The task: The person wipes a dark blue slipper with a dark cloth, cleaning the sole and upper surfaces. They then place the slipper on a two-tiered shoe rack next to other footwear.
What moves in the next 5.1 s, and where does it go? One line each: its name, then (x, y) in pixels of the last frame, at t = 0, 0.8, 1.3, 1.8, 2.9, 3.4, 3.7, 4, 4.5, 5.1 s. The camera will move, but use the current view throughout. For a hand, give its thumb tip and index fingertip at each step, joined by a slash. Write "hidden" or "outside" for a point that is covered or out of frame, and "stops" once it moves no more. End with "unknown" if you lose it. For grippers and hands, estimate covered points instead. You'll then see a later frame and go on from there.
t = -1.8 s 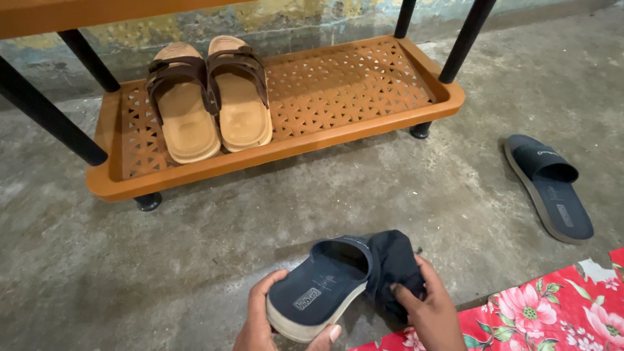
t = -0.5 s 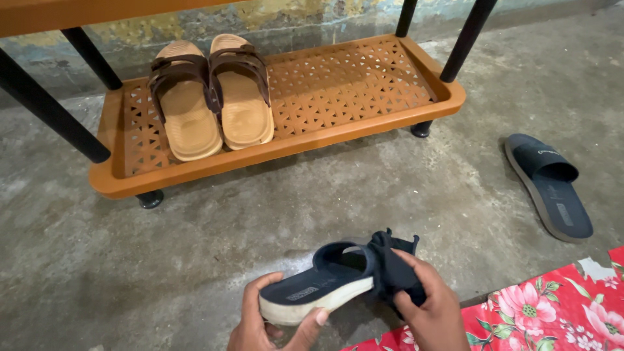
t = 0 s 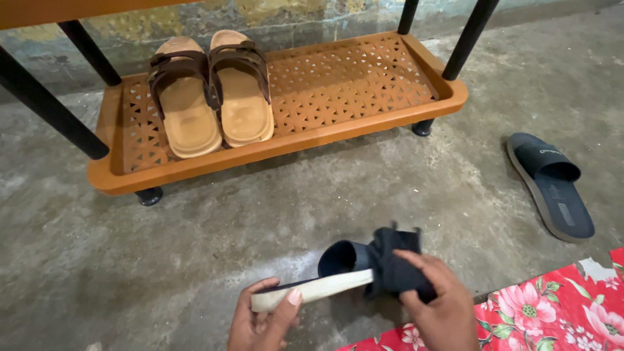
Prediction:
dark blue slipper: (327, 280) (329, 286) (330, 270) (338, 272) (384, 257) (362, 265) (364, 277) (369, 263) (368, 279) (357, 272)
dark cloth: (398, 265) (359, 279) (337, 298) (352, 297) (359, 297) (355, 279) (399, 260) (369, 283) (411, 256) (372, 275)
left hand: (293, 295)/(276, 283) (285, 295)/(300, 295) (275, 300)/(276, 290) (295, 302)/(289, 278) (325, 342)/(322, 306) (327, 332)/(314, 304) (324, 331)/(315, 301) (323, 329)/(318, 295) (326, 322)/(321, 292) (311, 307)/(305, 281)
right hand: (407, 293)/(401, 253) (367, 329)/(359, 289) (362, 334)/(341, 309) (377, 335)/(358, 294) (390, 297)/(379, 266) (364, 315)/(368, 271) (408, 278)/(414, 247) (378, 305)/(380, 269) (425, 267)/(434, 239) (391, 308)/(372, 271)

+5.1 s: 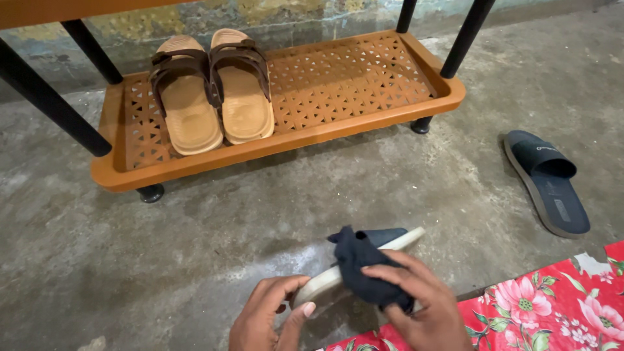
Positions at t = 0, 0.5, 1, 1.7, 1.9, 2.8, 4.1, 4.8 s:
dark blue slipper: (356, 268) (353, 272) (358, 270) (358, 272) (358, 271) (360, 269) (399, 272) (364, 278)
dark cloth: (371, 271) (385, 262) (414, 248) (414, 249) (414, 248) (419, 245) (433, 263) (408, 276)
left hand: (310, 302)/(304, 277) (316, 300)/(308, 278) (315, 305)/(308, 276) (314, 303)/(308, 280) (314, 302)/(308, 280) (326, 308)/(318, 270) (357, 293)/(374, 259) (317, 313)/(363, 254)
right hand: (390, 303)/(371, 266) (400, 297)/(388, 257) (424, 276)/(422, 241) (422, 276)/(421, 240) (421, 276)/(421, 240) (421, 271)/(425, 236) (426, 288)/(438, 250) (401, 330)/(406, 276)

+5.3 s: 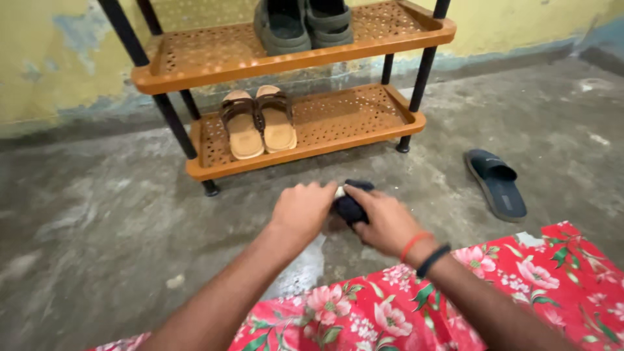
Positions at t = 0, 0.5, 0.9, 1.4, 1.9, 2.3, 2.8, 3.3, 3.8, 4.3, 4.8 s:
dark blue slipper: (335, 200) (338, 192) (342, 175) (349, 167) (367, 173) (371, 163) (365, 162) (375, 165) (385, 167) (383, 167) (369, 174)
dark cloth: (352, 203) (359, 178) (362, 158) (376, 155) (406, 151) (391, 147) (385, 157) (395, 169) (406, 170) (396, 180) (385, 164)
left hand: (324, 206)/(329, 191) (329, 183)/(327, 164) (334, 159)/(331, 147) (349, 144)/(346, 138) (375, 153)/(372, 143) (354, 148)/(352, 137) (351, 149)/(353, 138) (363, 145)/(366, 138) (380, 148)/(385, 140) (374, 151)/(377, 129) (362, 151)/(362, 137)
right hand: (358, 222)/(347, 183) (358, 185)/(351, 158) (356, 165)/(352, 145) (371, 165)/(363, 144) (404, 158)/(392, 141) (388, 157)/(379, 137) (382, 163)/(374, 147) (390, 167)/(385, 154) (400, 172)/(400, 154) (396, 187)/(396, 168) (392, 180)/(387, 153)

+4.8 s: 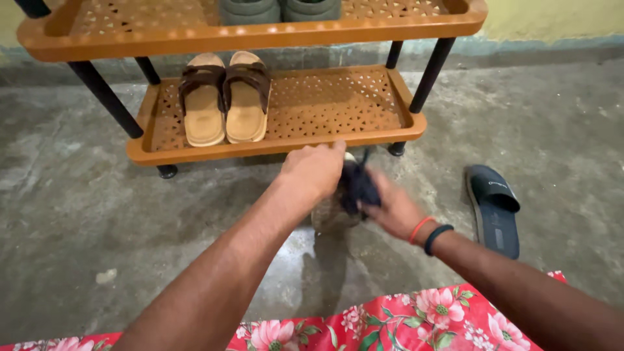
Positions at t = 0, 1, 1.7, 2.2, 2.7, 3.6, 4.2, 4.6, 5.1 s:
dark blue slipper: (333, 200) (342, 208) (346, 193) (345, 192) (340, 204) (336, 196) (335, 202) (342, 197) (345, 207)
dark cloth: (358, 186) (377, 173) (365, 207) (369, 186) (368, 166) (374, 212) (372, 236) (390, 141) (376, 189)
left hand: (329, 170)/(333, 151) (355, 188)/(346, 149) (352, 190)/(341, 150) (351, 190)/(340, 152) (346, 188)/(339, 141) (340, 191)/(330, 149) (367, 182)/(337, 158) (354, 176)/(339, 159) (329, 199)/(340, 145)
right hand: (363, 207)/(363, 173) (383, 185)/(382, 153) (370, 204)/(364, 187) (371, 194)/(366, 172) (378, 177)/(370, 154) (388, 214)/(368, 189) (388, 239)/(367, 219) (408, 163)/(402, 111) (392, 195)/(372, 170)

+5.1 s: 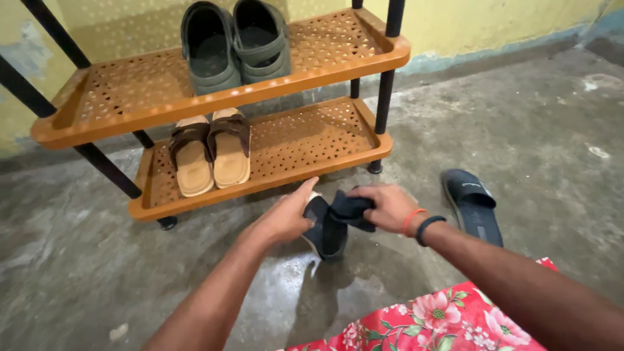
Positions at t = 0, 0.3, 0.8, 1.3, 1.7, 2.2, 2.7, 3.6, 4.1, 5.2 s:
dark blue slipper: (327, 229) (341, 225) (345, 229) (338, 229) (332, 233) (331, 234) (332, 238) (329, 239) (316, 230) (343, 244)
dark cloth: (353, 210) (349, 190) (366, 200) (353, 211) (351, 230) (340, 219) (333, 212) (356, 238) (331, 225) (313, 232)
left hand: (310, 224)/(315, 175) (336, 221)/(329, 190) (345, 224)/(349, 170) (323, 221)/(326, 200) (317, 229)/(318, 205) (315, 225)/(319, 208) (313, 223)/(326, 205) (318, 234)/(320, 214) (306, 215)/(299, 210) (306, 276)/(299, 240)
right hand: (367, 213)/(347, 193) (367, 207)/(344, 179) (374, 200)/(357, 181) (359, 209)/(345, 195) (364, 235)/(348, 210) (355, 225)/(342, 200) (354, 222)/(346, 205) (368, 246)/(361, 219) (351, 228)/(338, 211) (317, 262)/(302, 244)

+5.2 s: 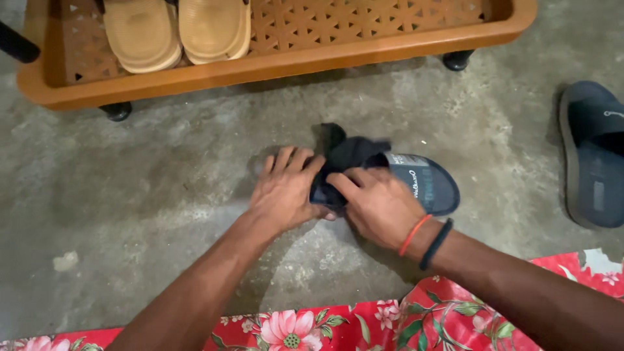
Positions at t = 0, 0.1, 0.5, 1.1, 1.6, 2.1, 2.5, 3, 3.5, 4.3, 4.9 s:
dark blue slipper: (390, 180) (390, 181) (389, 181) (395, 213) (400, 211) (399, 209) (390, 214) (389, 218) (397, 223) (405, 209) (425, 220)
dark cloth: (349, 161) (343, 168) (345, 190) (490, 305) (401, 256) (406, 259) (451, 206) (408, 189) (412, 190) (383, 230) (448, 251)
left hand: (326, 218)/(319, 163) (325, 212)/(319, 165) (314, 205)/(323, 158) (346, 263)/(332, 204) (347, 269)/(334, 215) (345, 262)/(334, 210) (340, 266)/(328, 215) (350, 269)/(330, 218) (352, 273)/(335, 216) (348, 260)/(335, 212) (393, 270)/(355, 216)
right hand: (350, 208)/(329, 179) (330, 213)/(319, 181) (358, 243)/(331, 216) (516, 310)/(476, 255) (408, 287)/(392, 262) (413, 278)/(422, 243) (465, 233)/(470, 204) (411, 207)/(406, 180) (413, 205)/(411, 182) (395, 268)/(376, 236) (456, 283)/(451, 254)

